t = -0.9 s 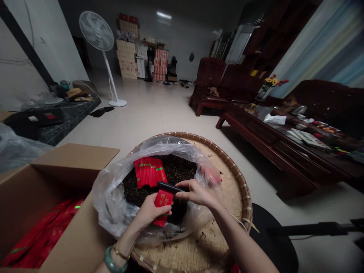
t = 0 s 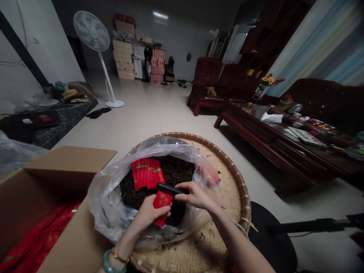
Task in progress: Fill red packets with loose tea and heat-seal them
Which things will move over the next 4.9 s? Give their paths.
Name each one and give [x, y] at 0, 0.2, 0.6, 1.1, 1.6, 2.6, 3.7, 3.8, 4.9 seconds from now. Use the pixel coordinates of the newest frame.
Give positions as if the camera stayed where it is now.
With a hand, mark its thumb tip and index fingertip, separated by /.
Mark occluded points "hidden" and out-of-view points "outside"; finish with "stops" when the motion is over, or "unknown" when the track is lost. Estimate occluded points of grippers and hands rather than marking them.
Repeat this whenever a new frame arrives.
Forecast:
black handheld heat sealer: [172, 190] [172, 191] [182, 181] [195, 201] stops
red foil tea packet: [162, 206] [162, 207] [163, 206] [165, 212] [67, 192] hidden hidden hidden hidden
red foil tea packet: hidden hidden hidden hidden hidden [154, 173] [154, 190] [159, 192] [160, 202]
left hand: [172, 206]/[167, 201] [172, 207]/[168, 202] [172, 208]/[168, 203] [175, 216]/[169, 210] [89, 219]/[112, 178] [151, 190]/[149, 183] [152, 194]/[153, 187] [156, 194]/[156, 190] [162, 203]/[161, 199]
right hand: [176, 198]/[173, 192] [175, 199]/[172, 193] [182, 188]/[182, 180] [163, 191]/[166, 196] [185, 172]/[176, 179] [152, 179]/[157, 172] [161, 182]/[158, 178] [167, 182]/[167, 170] [174, 197]/[171, 184]

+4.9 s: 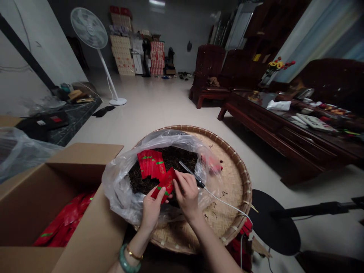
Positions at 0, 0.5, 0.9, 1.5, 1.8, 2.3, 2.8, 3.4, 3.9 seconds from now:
red foil tea packet: [165, 186] [167, 187] [165, 188] [168, 189] [167, 195] [171, 195] [169, 196] [157, 184] [154, 184]
left hand: [166, 187]/[166, 184] [166, 188]/[165, 184] [157, 184]/[162, 181] [157, 182]/[163, 181] [155, 181]/[164, 182] [165, 202]/[172, 186] [163, 201]/[169, 184] [160, 187]/[154, 177] [157, 188]/[151, 177]
right hand: [177, 181]/[174, 170] [179, 181]/[177, 180] [174, 185]/[172, 186] [171, 190]/[167, 186] [174, 188]/[163, 195] [175, 186]/[165, 196] [172, 189]/[166, 197] [171, 200]/[160, 183] [166, 199]/[162, 192]

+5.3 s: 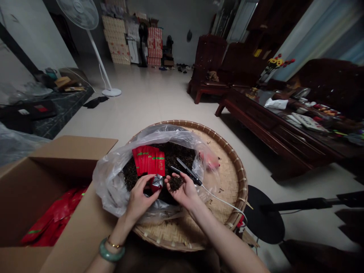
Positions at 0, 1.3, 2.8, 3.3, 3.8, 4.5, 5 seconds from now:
red foil tea packet: [156, 184] [160, 186] [157, 189] [159, 190] [161, 190] [161, 190] [162, 192]
left hand: [157, 187]/[155, 176] [162, 189]/[162, 177] [162, 191]/[158, 175] [164, 196]/[165, 185] [168, 196]/[166, 190] [166, 196]/[163, 190] [165, 202]/[164, 189]
right hand: [179, 172]/[175, 174] [167, 186]/[162, 173] [162, 196]/[161, 189] [166, 190]/[162, 191] [169, 188]/[163, 188] [170, 194]/[166, 189] [173, 194]/[171, 193]

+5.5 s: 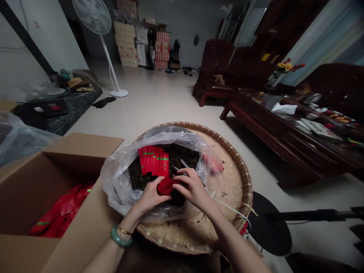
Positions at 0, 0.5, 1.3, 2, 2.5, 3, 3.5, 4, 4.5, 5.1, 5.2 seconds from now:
black handheld heat sealer: [187, 168] [187, 168] [187, 168] [186, 169] [190, 167] [176, 178] [175, 178] [176, 179] [177, 191] [186, 178] [191, 173]
red foil tea packet: [166, 186] [170, 186] [168, 187] [165, 191] [163, 190] [166, 192] [166, 193] [166, 193] [166, 202] [164, 202] [166, 199]
left hand: [171, 197]/[168, 181] [168, 198]/[169, 190] [172, 192]/[171, 184] [174, 189]/[172, 185] [172, 188]/[169, 184] [176, 190]/[172, 188] [176, 190]/[171, 188] [177, 192]/[172, 189] [178, 200]/[173, 195] [175, 203]/[168, 198] [176, 202]/[170, 198]
right hand: [176, 184]/[174, 180] [178, 181]/[180, 182] [177, 184]/[174, 176] [182, 173]/[180, 168] [188, 173]/[187, 162] [177, 184]/[171, 176] [177, 184]/[174, 174] [177, 186]/[173, 176] [177, 192]/[174, 183] [179, 174]/[179, 167] [171, 178]/[171, 175]

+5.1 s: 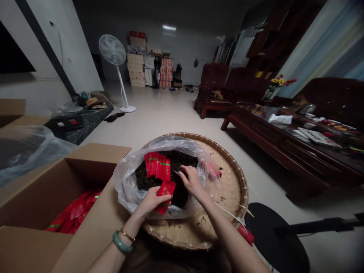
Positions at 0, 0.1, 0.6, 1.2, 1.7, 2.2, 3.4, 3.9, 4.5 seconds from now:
red foil tea packet: [165, 196] [167, 194] [168, 187] hidden hidden hidden hidden hidden hidden
red foil tea packet: hidden hidden hidden [167, 167] [166, 179] [168, 181] [169, 184] [169, 186] [157, 181]
left hand: [174, 195]/[169, 194] [175, 195]/[170, 194] [171, 188]/[168, 189] [161, 172]/[158, 169] [164, 174]/[163, 178] [167, 181]/[166, 181] [162, 178]/[167, 181] [165, 192]/[171, 179] [161, 185]/[157, 176]
right hand: [179, 174]/[178, 168] [172, 177]/[172, 174] [178, 167]/[175, 174] [169, 174]/[168, 175] [180, 174]/[176, 176] [176, 176]/[176, 180] [175, 179]/[167, 183] [172, 181]/[164, 187] [181, 183]/[174, 172]

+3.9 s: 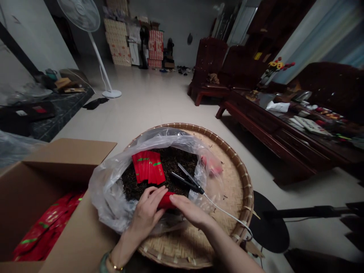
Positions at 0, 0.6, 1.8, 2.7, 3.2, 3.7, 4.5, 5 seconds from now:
red foil tea packet: [166, 200] [150, 190] [151, 187] [152, 191] [157, 193] [159, 194] [156, 193] [159, 193]
left hand: [161, 204]/[168, 189] [156, 196]/[150, 183] [157, 193]/[156, 182] [159, 198]/[155, 182] [162, 200]/[158, 184] [163, 201]/[160, 186] [160, 200]/[157, 185] [163, 201]/[159, 186]
right hand: [170, 198]/[160, 204] [180, 188]/[171, 175] [167, 191]/[167, 180] [170, 192]/[169, 186] [180, 180]/[176, 180] [181, 179]/[176, 182] [171, 186]/[169, 183] [181, 178]/[175, 179]

